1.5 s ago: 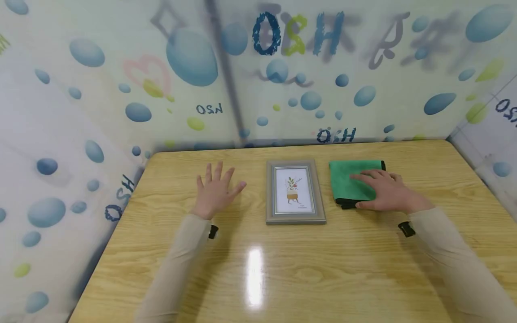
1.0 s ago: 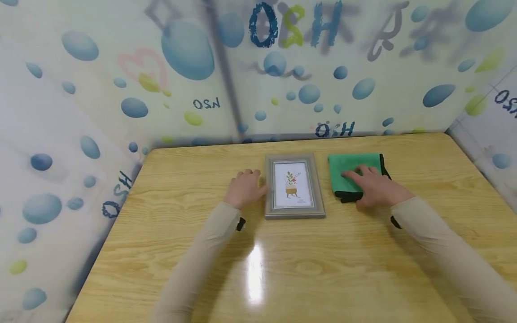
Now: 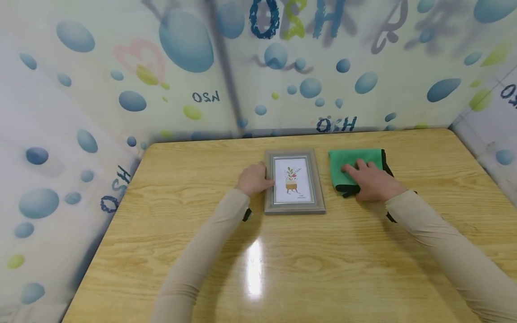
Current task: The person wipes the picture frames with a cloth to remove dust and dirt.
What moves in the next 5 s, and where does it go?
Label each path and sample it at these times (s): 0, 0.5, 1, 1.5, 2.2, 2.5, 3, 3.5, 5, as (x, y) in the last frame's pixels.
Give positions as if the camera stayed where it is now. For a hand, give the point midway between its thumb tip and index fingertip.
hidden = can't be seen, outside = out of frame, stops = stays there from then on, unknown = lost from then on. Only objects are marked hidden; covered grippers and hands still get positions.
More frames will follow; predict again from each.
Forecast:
green cloth with black trim: (358, 170) (359, 169) (358, 170) (359, 169) (357, 165) (355, 157) (351, 139) (312, 157) (316, 177)
right hand: (345, 183) (346, 182) (345, 182) (346, 181) (350, 178) (357, 163) (348, 133) (308, 168) (305, 190)

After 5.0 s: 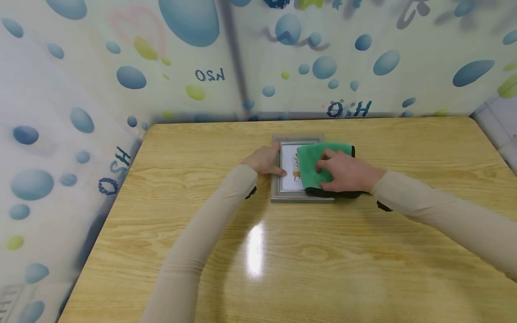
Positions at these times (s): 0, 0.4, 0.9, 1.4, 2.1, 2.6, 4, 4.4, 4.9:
green cloth with black trim: (327, 167) (329, 167) (325, 148) (325, 152) (326, 168) (325, 157) (325, 154) (327, 165) (329, 177)
right hand: (314, 180) (315, 171) (312, 149) (313, 155) (315, 171) (312, 158) (310, 156) (312, 169) (316, 184)

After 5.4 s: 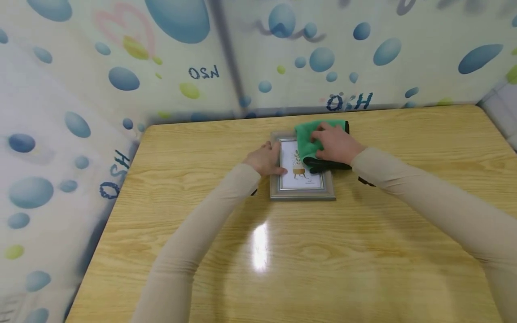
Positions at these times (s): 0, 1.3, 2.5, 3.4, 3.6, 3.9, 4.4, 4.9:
green cloth with black trim: (322, 144) (327, 168) (321, 142) (306, 131) (296, 129) (294, 129) (318, 128) (306, 129)
right hand: (310, 149) (318, 167) (315, 158) (296, 144) (284, 143) (282, 144) (312, 142) (295, 144)

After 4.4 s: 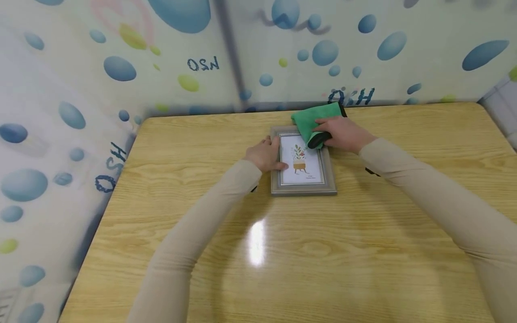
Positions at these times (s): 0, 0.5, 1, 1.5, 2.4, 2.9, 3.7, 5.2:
green cloth with black trim: (320, 124) (307, 124) (304, 125) (314, 124) (300, 125) (311, 124) (291, 123) (298, 126)
right hand: (314, 138) (296, 139) (295, 138) (306, 140) (290, 140) (304, 140) (281, 136) (289, 142)

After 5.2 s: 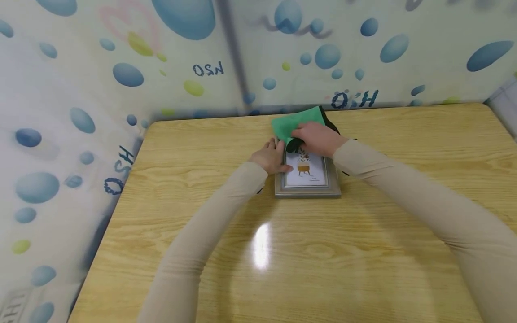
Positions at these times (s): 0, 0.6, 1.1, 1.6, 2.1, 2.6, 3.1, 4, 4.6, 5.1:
green cloth with black trim: (301, 128) (314, 136) (320, 150) (320, 153) (316, 144) (314, 144) (312, 163) (310, 142) (309, 156) (310, 157)
left hand: (283, 156) (284, 156) (283, 157) (283, 156) (281, 158) (280, 159) (281, 160) (280, 156) (279, 158) (277, 175)
right hand: (293, 144) (313, 154) (319, 170) (317, 173) (308, 163) (305, 162) (307, 183) (293, 158) (297, 176) (297, 175)

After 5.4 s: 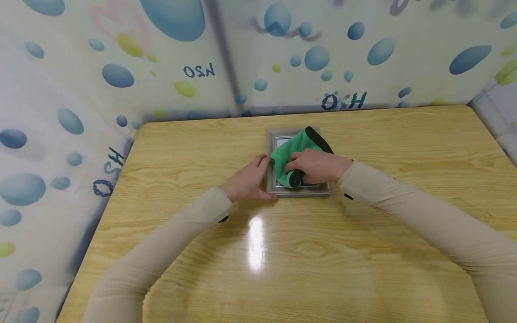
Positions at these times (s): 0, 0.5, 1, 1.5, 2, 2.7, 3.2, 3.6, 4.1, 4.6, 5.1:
green cloth with black trim: (301, 157) (298, 139) (300, 154) (300, 153) (297, 142) (305, 170) (309, 145) (300, 142) (301, 164) (309, 156) (303, 137)
right hand: (287, 175) (284, 155) (289, 172) (290, 170) (285, 160) (295, 190) (296, 160) (284, 156) (290, 182) (303, 175) (290, 152)

